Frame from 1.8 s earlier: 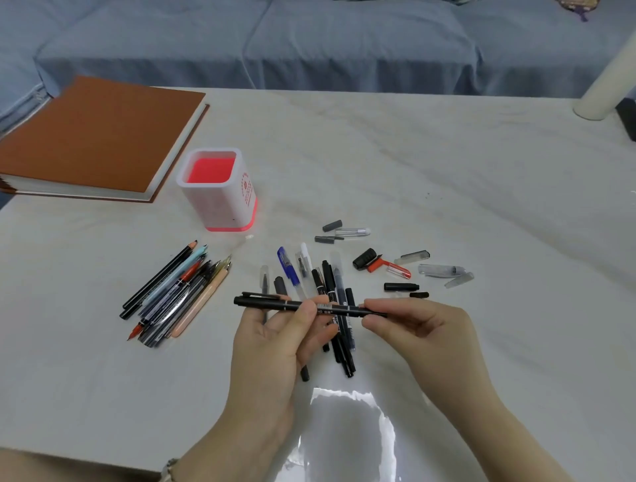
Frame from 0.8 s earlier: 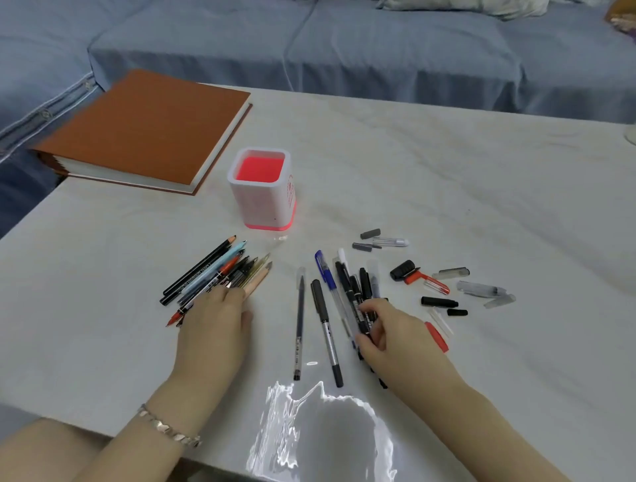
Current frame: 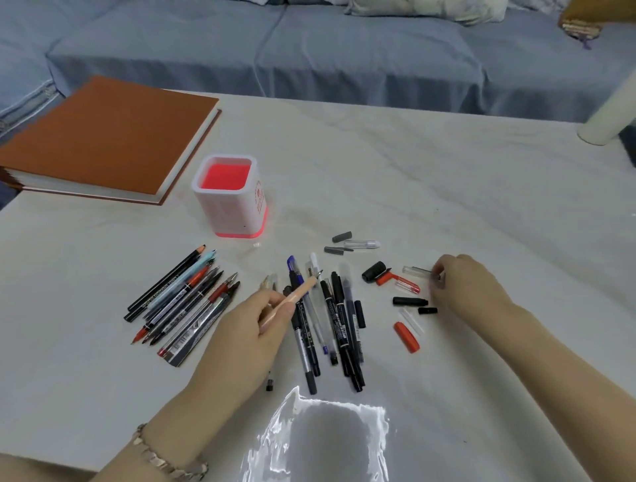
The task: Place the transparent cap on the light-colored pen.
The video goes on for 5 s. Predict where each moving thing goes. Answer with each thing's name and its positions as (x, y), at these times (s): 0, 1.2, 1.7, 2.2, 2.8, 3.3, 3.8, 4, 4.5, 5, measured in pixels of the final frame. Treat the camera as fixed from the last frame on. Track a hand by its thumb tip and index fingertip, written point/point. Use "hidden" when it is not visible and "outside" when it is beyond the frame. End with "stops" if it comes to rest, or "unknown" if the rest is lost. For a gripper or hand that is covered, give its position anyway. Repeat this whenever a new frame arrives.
peach pen: (289, 301) (350, 327) (349, 338) (333, 354) (322, 296) (293, 334) stops
frosted transparent cap: hidden (421, 318) (393, 328) (369, 343) (353, 265) (292, 285) stops
whiteboard marker: (202, 324) (202, 324) (202, 324) (202, 324) (211, 315) (211, 296) (241, 302) (260, 301) (305, 322) (307, 336)
thick black marker cap: (374, 271) (374, 271) (374, 271) (374, 271) (374, 271) (374, 271) (369, 264) (382, 261) (382, 297) (369, 310)
left hand: (293, 298)/(297, 310) (346, 331)/(357, 328) (347, 346)/(360, 331) (326, 348)/(338, 375) (213, 321)/(211, 308) (220, 304)/(219, 284) (259, 310)/(267, 298) (279, 311)/(287, 303) (325, 332)/(333, 328) (331, 342)/(341, 337)
right hand: (436, 279)/(436, 272) (382, 326)/(385, 316) (358, 340)/(365, 340) (344, 362)/(336, 347) (335, 271)/(337, 278) (316, 273)/(324, 257) (363, 269)/(361, 257) (380, 262)/(367, 246) (379, 298)/(372, 277) (372, 302)/(360, 285)

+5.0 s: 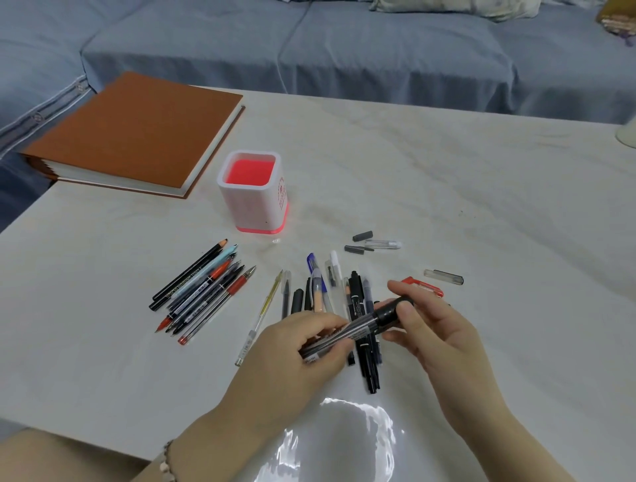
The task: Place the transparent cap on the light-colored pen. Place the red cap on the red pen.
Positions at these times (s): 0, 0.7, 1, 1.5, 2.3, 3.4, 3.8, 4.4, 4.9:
whiteboard marker: (343, 334) (377, 318) (352, 345) (329, 318) stops
thick black marker cap: (394, 311) (407, 296) (394, 303) (328, 278) stops
yellow gel pen: (259, 318) (259, 318) (259, 318) (258, 286) (361, 300) (382, 328) (355, 322) (327, 330) (338, 312)
smoky clear cap: (444, 276) (444, 276) (444, 276) (444, 276) (457, 291) (423, 307) (391, 285) (341, 277) (336, 279)
red gel pen: (217, 304) (217, 304) (217, 304) (217, 304) (217, 304) (217, 304) (217, 304) (229, 288) (285, 288)
left hand: (354, 342)/(363, 337) (366, 317)/(380, 330) (307, 306)/(311, 311) (254, 304)/(257, 302) (343, 314)/(355, 314) (362, 339)/(378, 333) (336, 321)/(347, 347) (214, 318)/(221, 307) (281, 293)/(288, 279)
right hand: (395, 304)/(385, 285) (402, 295)/(397, 270) (373, 300)/(384, 272) (345, 300)/(339, 285) (435, 286)/(428, 287) (416, 299)/(403, 285) (364, 289)/(372, 263) (335, 287)/(336, 261) (421, 284)/(424, 278)

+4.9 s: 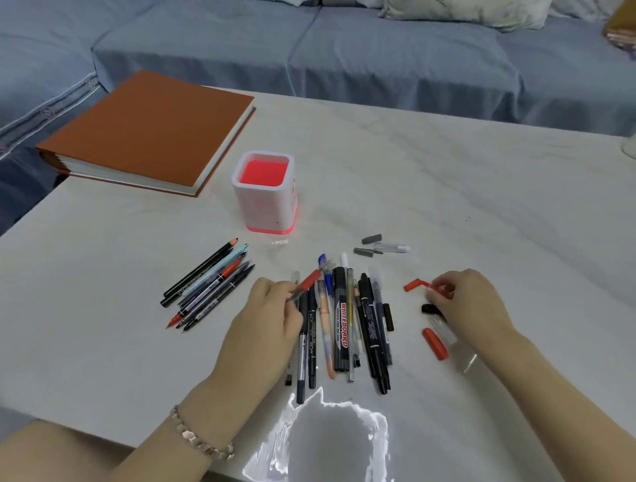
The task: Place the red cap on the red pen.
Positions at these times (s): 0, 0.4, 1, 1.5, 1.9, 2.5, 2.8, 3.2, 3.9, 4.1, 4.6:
red gel pen: (302, 287) (349, 306) (369, 315) (377, 322) (362, 318) stops
clear cap with red clip: (432, 287) (430, 286) (426, 297) (415, 304) (402, 278) (352, 282) stops
black twin-tip marker: (220, 297) (220, 297) (220, 297) (220, 297) (220, 297) (241, 287) (275, 294) (344, 303) (379, 325) (380, 328) (400, 339)
long black cap with clip: (431, 309) (431, 309) (431, 309) (431, 309) (431, 309) (431, 309) (431, 309) (438, 306) (452, 309) (448, 310) (428, 334)
left hand: (295, 293)/(301, 279) (347, 314)/(357, 307) (367, 325)/(378, 317) (360, 326)/(376, 335) (313, 297)/(316, 312) (222, 323)/(225, 311) (273, 296)/(275, 301) (337, 309)/(346, 305) (374, 333)/(391, 321) (374, 335)/(394, 322) (391, 341)/(404, 341)
right hand: (429, 288)/(432, 282) (423, 280)/(420, 283) (438, 289)/(406, 287) (401, 297)/(390, 305) (387, 279)/(378, 272) (363, 312)/(355, 290) (432, 323)/(422, 314) (436, 303)/(429, 294) (443, 305)/(437, 300) (438, 307)/(432, 302) (417, 334)/(411, 331)

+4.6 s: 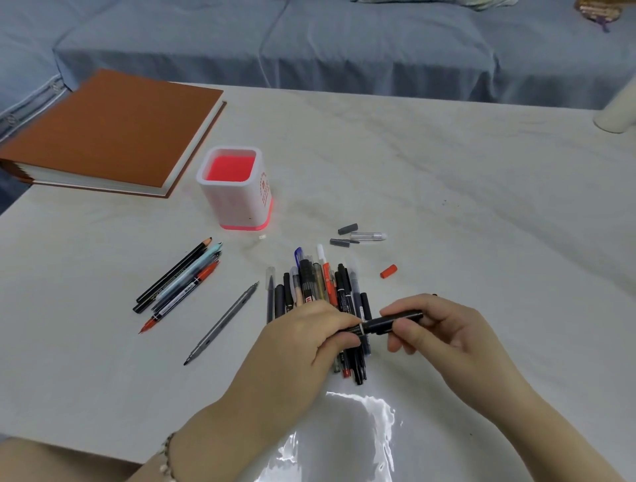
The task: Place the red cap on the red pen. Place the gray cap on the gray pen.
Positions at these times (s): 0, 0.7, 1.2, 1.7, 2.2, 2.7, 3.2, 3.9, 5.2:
black twin-tip marker: (360, 329) (297, 308) (301, 310) (290, 297) (319, 299) (326, 328) (325, 322) (306, 282) (306, 282)
long black cap with clip: (394, 321) (303, 269) (266, 277) (244, 286) (280, 287) (288, 332) (296, 311) (316, 264) (316, 264)
small black cap: hidden (433, 305) (410, 294) (380, 319) (385, 318) (379, 323) (374, 337) (323, 351) (323, 351)
gray twin-tip pen: (222, 323) (222, 323) (222, 323) (222, 323) (222, 323) (222, 323) (222, 323) (225, 288) (331, 307)
gray cap with clip: (341, 242) (341, 242) (341, 242) (341, 242) (341, 242) (341, 242) (341, 242) (338, 242) (396, 276)
left hand: (358, 331)/(373, 329) (301, 277)/(316, 305) (264, 244)/(284, 289) (237, 260)/(242, 283) (250, 257)/(293, 273) (314, 325)/(329, 332) (319, 319)/(318, 294) (227, 295)/(231, 296) (331, 319)/(346, 309)
right hand: (386, 321)/(377, 320) (433, 293)/(435, 276) (401, 298)/(395, 298) (370, 324)/(375, 314) (372, 325)/(376, 317) (377, 328)/(360, 322) (350, 330)/(352, 337) (342, 245)/(336, 239) (392, 275)/(391, 258)

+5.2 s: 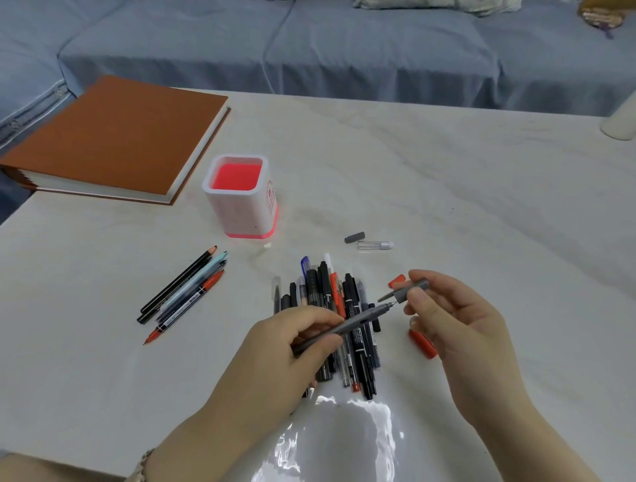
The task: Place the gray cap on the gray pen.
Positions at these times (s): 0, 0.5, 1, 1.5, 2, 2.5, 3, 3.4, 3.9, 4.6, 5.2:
gray twin-tip pen: (346, 326) (347, 330) (371, 301) (339, 281) (345, 312) (296, 287) (241, 280) (271, 285) (294, 303) (312, 318) (320, 330)
gray cap with clip: (408, 290) (391, 314) (410, 282) (376, 263) (381, 300) (315, 269) (203, 245) (222, 277) (238, 303) (239, 315) (255, 330)
short gray cap: (355, 238) (355, 238) (355, 238) (355, 238) (355, 238) (355, 238) (365, 255) (377, 275) (401, 305) (387, 321) (388, 333)
left hand: (342, 335)/(359, 326) (342, 338)/(363, 334) (369, 313)/(380, 296) (337, 290)/(348, 296) (333, 304)/(337, 322) (286, 296)/(311, 296) (247, 272)/(250, 265) (270, 277)/(262, 271) (286, 297)/(282, 292) (307, 314)/(297, 304) (316, 326)/(308, 323)
right hand: (405, 289)/(405, 272) (383, 313)/(385, 306) (396, 289)/(392, 283) (367, 268)/(366, 262) (373, 300)/(371, 292) (357, 301)/(348, 281) (357, 237)/(348, 234) (367, 276)/(366, 259) (419, 328)/(401, 293) (379, 339)/(381, 324) (368, 339)/(366, 327)

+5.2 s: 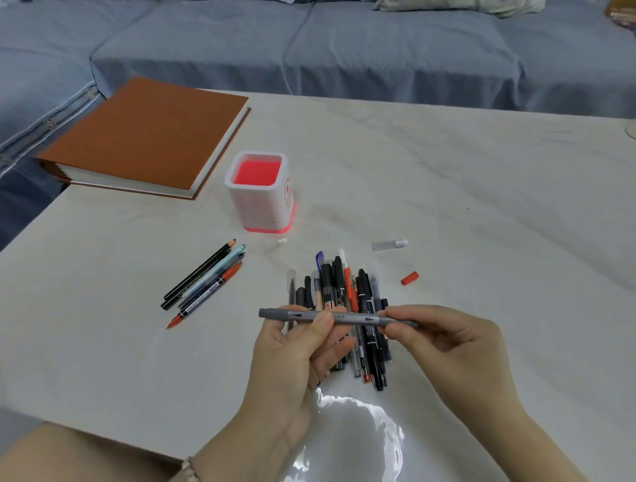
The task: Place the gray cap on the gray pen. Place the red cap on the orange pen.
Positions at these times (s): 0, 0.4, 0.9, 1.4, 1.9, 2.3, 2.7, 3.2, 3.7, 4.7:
gray twin-tip pen: (336, 317) (351, 285) (362, 305) stops
gray cap with clip: (275, 313) (323, 255) (351, 263) stops
short gray cap: (400, 323) (379, 316) (374, 350) stops
orange-red twin-tip marker: (206, 294) (206, 294) (237, 294) (293, 291) (298, 285) (298, 295) (312, 308) (330, 319) (336, 322) (320, 308)
small red cap: (409, 278) (409, 278) (409, 278) (411, 272) (400, 314) (383, 321) (388, 330) (392, 334) (396, 335) hidden
large red cap: (429, 335) (429, 335) (429, 335) (429, 335) hidden hidden hidden hidden hidden (437, 310)
left hand: (331, 314)/(324, 310) (263, 284)/(260, 272) (229, 301)/(229, 308) (300, 297)/(304, 281) (305, 283)/(311, 273) (308, 291)/(310, 282) (326, 305)/(311, 287) (328, 304)/(333, 305) (340, 318)/(342, 312) (327, 304)/(343, 315)
right hand: (381, 328)/(380, 314) (375, 324)/(372, 325) (380, 304)/(376, 300) (410, 273)/(406, 268) (385, 324)/(394, 314) (367, 331)/(374, 315) (373, 342)/(374, 325) (385, 341)/(368, 323) (386, 336)/(384, 346) (429, 311)/(421, 303)

